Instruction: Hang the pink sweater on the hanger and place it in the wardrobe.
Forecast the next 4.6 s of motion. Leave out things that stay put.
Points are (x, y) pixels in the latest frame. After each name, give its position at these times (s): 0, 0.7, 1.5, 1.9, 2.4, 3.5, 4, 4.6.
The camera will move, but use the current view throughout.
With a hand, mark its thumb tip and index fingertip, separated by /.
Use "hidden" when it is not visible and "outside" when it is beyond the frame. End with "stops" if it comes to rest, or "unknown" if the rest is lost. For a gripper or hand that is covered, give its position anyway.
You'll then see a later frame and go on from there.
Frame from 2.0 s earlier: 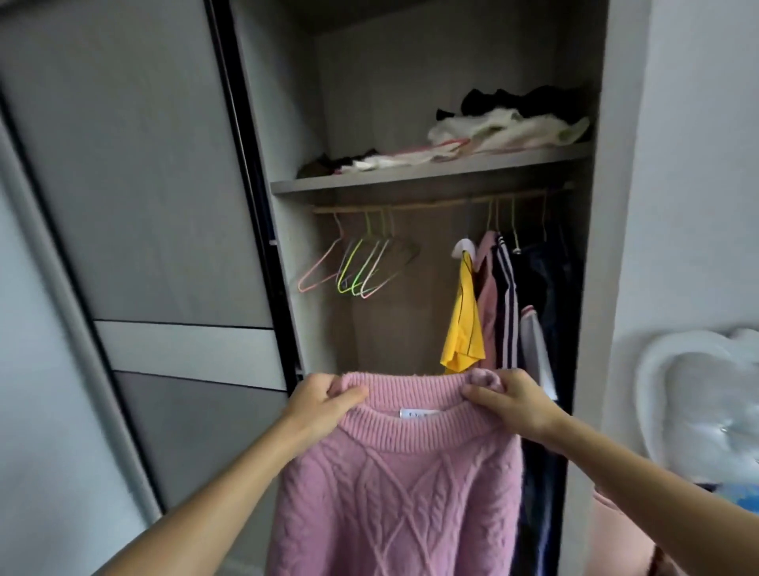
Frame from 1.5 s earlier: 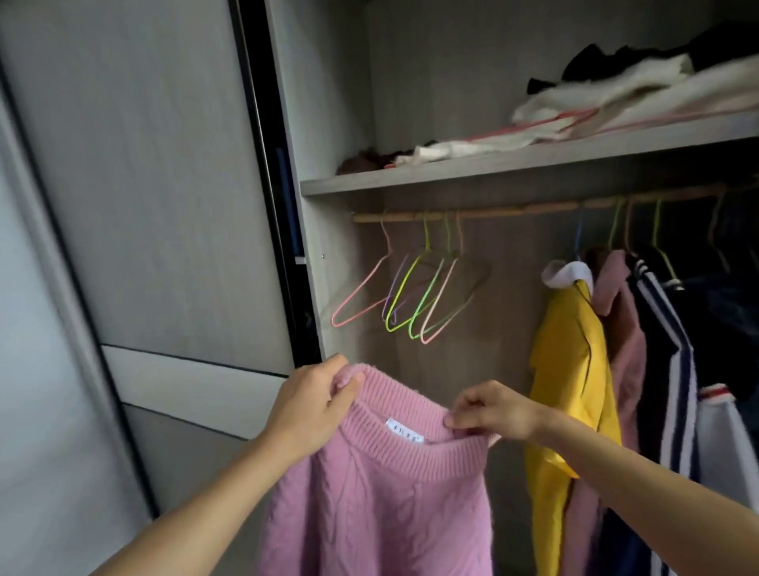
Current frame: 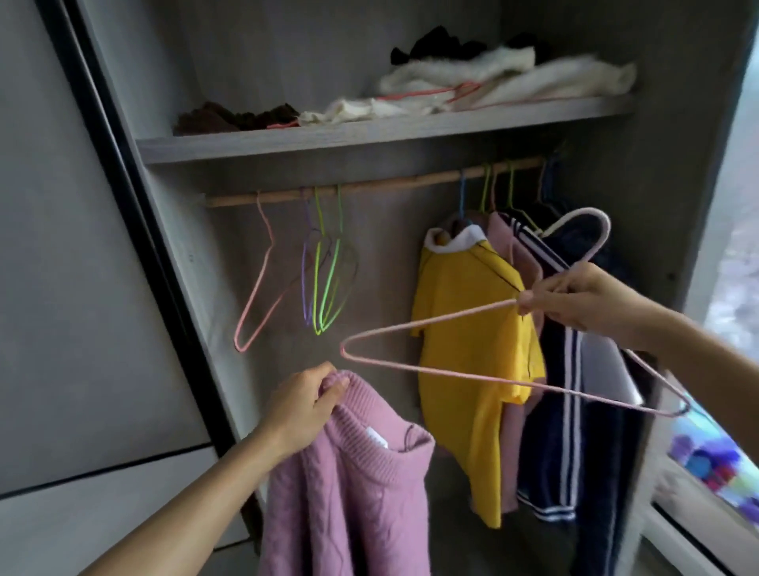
pink cable-knit sweater: (350, 499) (429, 492) (389, 472) (371, 439) (346, 417) (357, 425) (421, 428) (410, 458)
pale pink hanger: (522, 338) (564, 363) (477, 401) (485, 384) (492, 377) (470, 380) (506, 351) (492, 378)
left hand: (346, 377)/(323, 395) (413, 356)/(385, 375) (412, 331)/(381, 354) (321, 299)/(328, 335) (292, 245)/(273, 273) (303, 294)/(247, 317) (349, 302)/(318, 335) (385, 353)/(357, 379)
right hand: (518, 300)/(521, 319) (557, 327)/(559, 343) (451, 369)/(451, 389) (480, 339)/(469, 363) (497, 335)/(482, 359) (454, 313)/(454, 361) (476, 278)/(488, 330) (479, 321)/(474, 360)

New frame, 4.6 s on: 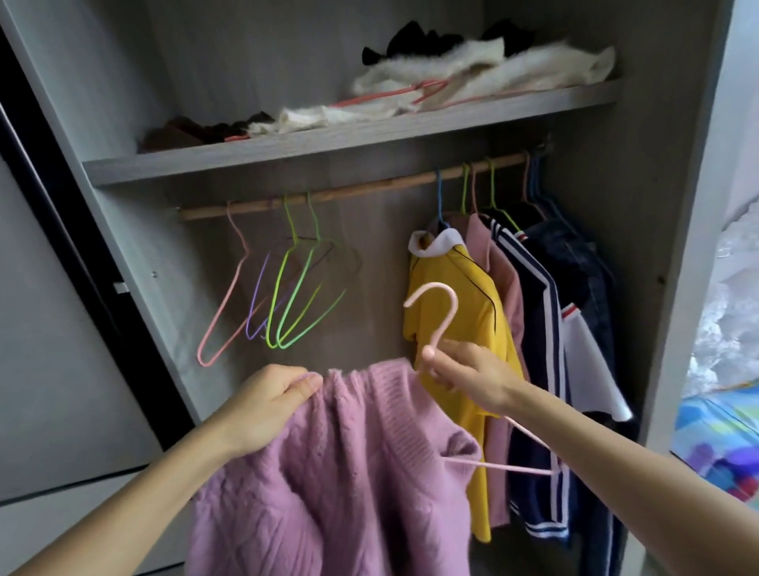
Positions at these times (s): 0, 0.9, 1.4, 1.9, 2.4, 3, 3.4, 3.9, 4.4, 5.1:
pink cable-knit sweater: (344, 487) (324, 524) (324, 510) (346, 516) (355, 506) (375, 517) (385, 484) (397, 484) (423, 486) (463, 379)
pale pink hanger: (445, 398) (354, 407) (340, 371) (284, 429) (334, 381) (339, 388) (393, 336) (383, 346) (413, 356) (405, 229)
left hand: (322, 375)/(295, 402) (364, 374)/(310, 410) (339, 348)/(312, 372) (300, 411)/(262, 454) (348, 368)/(321, 405) (344, 375)/(335, 387) (235, 388)/(212, 424) (338, 371)/(337, 374) (322, 362)/(318, 376) (305, 316)/(306, 315)
right hand: (425, 339)/(431, 377) (416, 361)/(405, 373) (391, 407)/(407, 420) (484, 422)/(478, 427) (406, 372)/(404, 378) (369, 393)/(381, 386) (432, 336)/(439, 351) (375, 342)/(395, 353) (410, 351)/(426, 377) (399, 231)/(396, 236)

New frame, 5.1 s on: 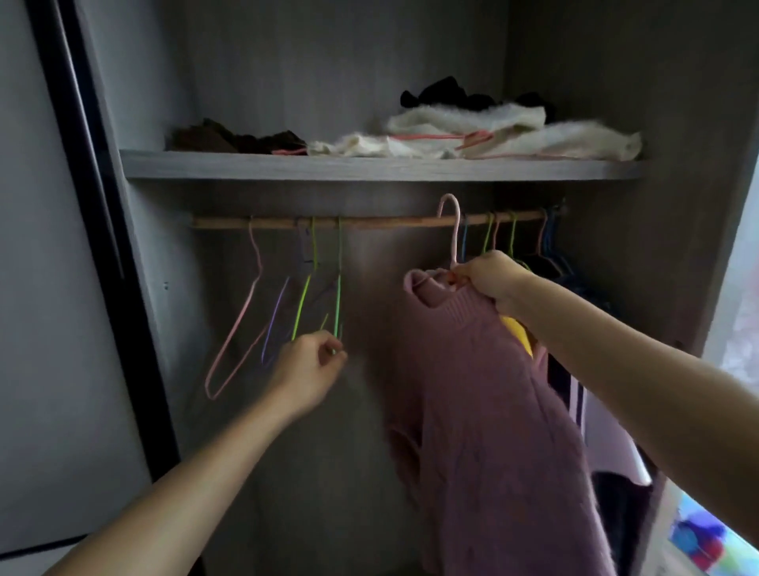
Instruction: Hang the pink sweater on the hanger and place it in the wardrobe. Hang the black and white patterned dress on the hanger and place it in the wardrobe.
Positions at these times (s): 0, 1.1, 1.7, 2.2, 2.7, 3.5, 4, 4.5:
pink cable-knit sweater: (498, 433) (440, 411) (440, 411) (440, 411) hidden hidden hidden hidden
pale pink hanger: (454, 271) (423, 265) (423, 265) hidden hidden hidden hidden hidden
green wire hanger: (339, 297) (334, 314) (438, 345) outside hidden hidden hidden hidden
left hand: (343, 352)/(343, 350) (297, 348)/(290, 347) (352, 415)/(343, 411) outside outside outside outside outside
right hand: (452, 272)/(450, 278) (323, 293)/(337, 306) (472, 330)/(468, 346) outside unknown

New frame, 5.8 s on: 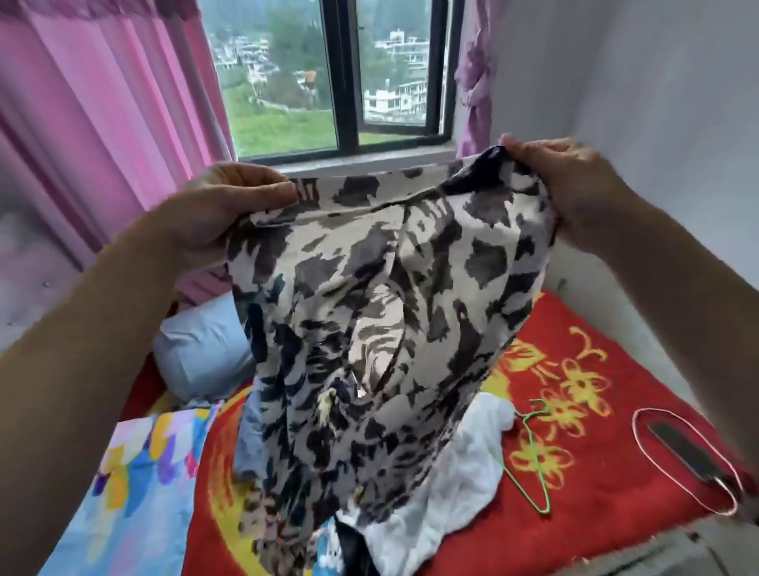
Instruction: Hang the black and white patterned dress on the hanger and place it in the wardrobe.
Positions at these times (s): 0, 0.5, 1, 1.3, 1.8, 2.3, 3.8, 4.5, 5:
green wire hanger: (525, 457) (525, 457) (525, 457) (525, 457) (525, 457) (525, 457) (525, 457) (502, 424) (457, 406)
black and white patterned dress: (379, 333) (386, 437) (428, 436) (459, 397) (455, 376) (461, 351) (433, 481) (428, 491) (419, 481)
left hand: (295, 201)/(301, 202) (321, 318)/(317, 324) (413, 393)/(415, 394) (438, 340)/(421, 314) (399, 301)/(404, 301) (432, 303)/(391, 300) (371, 423)/(372, 422) (387, 428)/(385, 420) (366, 409)/(366, 417)
right hand: (500, 142)/(484, 167) (459, 320)/(452, 323) (458, 293)/(453, 294) (480, 298)/(472, 287) (495, 293)/(486, 286) (512, 229)/(490, 218) (468, 423)/(470, 429) (506, 375)/(499, 382) (442, 365)/(449, 378)

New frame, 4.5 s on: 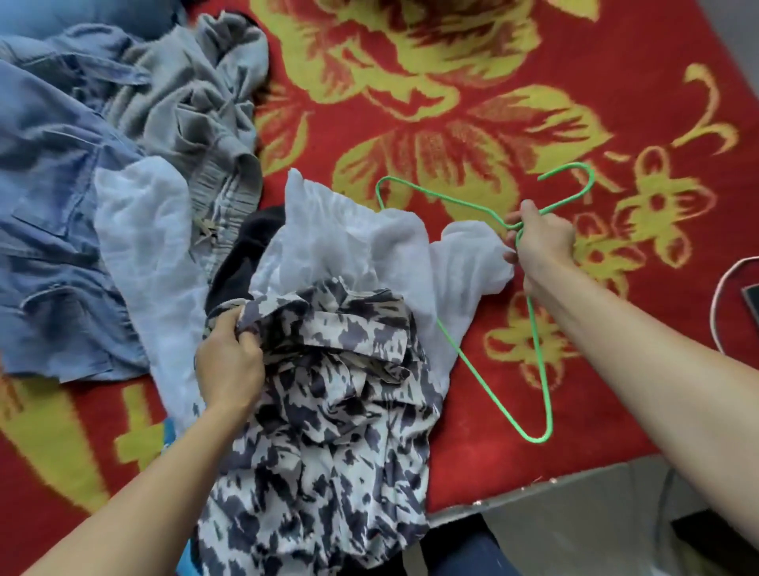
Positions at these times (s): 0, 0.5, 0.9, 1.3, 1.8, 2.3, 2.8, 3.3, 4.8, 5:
green wire hanger: (486, 285) (384, 293) (276, 347) (268, 389) (186, 390) (286, 335) (260, 368) (294, 310) (136, 460) (132, 463)
black and white patterned dress: (320, 433) (287, 447) (249, 485) (257, 496) (213, 506) (242, 498) (236, 503) (227, 484) (245, 505) (239, 509)
left hand: (239, 332)/(242, 305) (169, 308)/(176, 323) (177, 328)/(173, 352) (188, 378)/(173, 384) (88, 384)/(45, 438) (52, 392)/(111, 402) (119, 383)/(131, 405) (43, 413)/(106, 418) (102, 430)/(106, 468) (83, 451)/(101, 455)
right hand: (523, 205)/(504, 223) (349, 215)/(371, 248) (222, 269)/(239, 315) (286, 404)/(288, 375) (338, 284)/(335, 300) (273, 282)/(321, 311) (253, 333)/(250, 357) (286, 267)/(300, 276) (261, 377)/(266, 377) (246, 437)/(266, 423)

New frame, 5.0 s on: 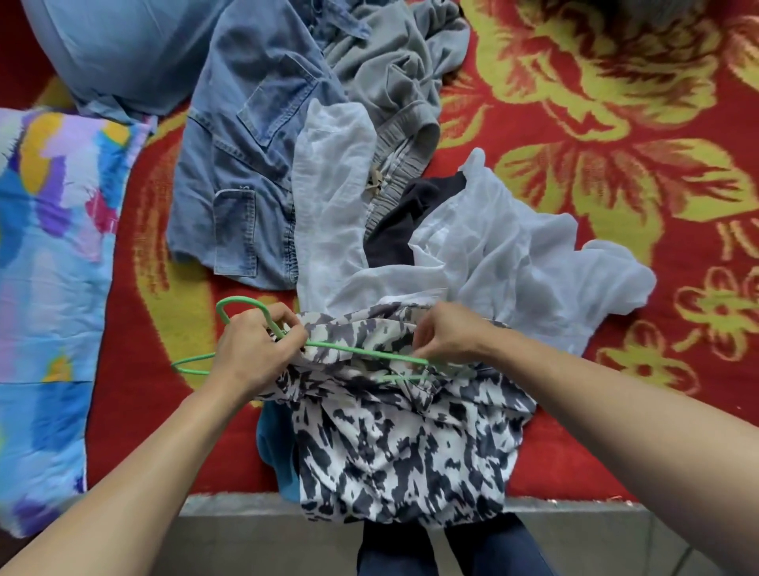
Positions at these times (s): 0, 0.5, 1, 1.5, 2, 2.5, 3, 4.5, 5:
green wire hanger: (296, 356) (292, 365) (313, 331) (325, 311) (357, 277) hidden hidden hidden hidden
black and white patterned dress: (403, 422) (398, 433) (405, 427) (410, 418) (406, 455) hidden hidden hidden hidden
left hand: (300, 326)/(298, 337) (298, 346)/(298, 347) (320, 301)/(332, 311) (342, 265)/(352, 271) (277, 247)/(293, 242) unknown
right hand: (404, 365)/(420, 359) (444, 337)/(450, 338) (542, 329)/(536, 329) (480, 297)/(489, 291) (502, 229)/(482, 163) unknown

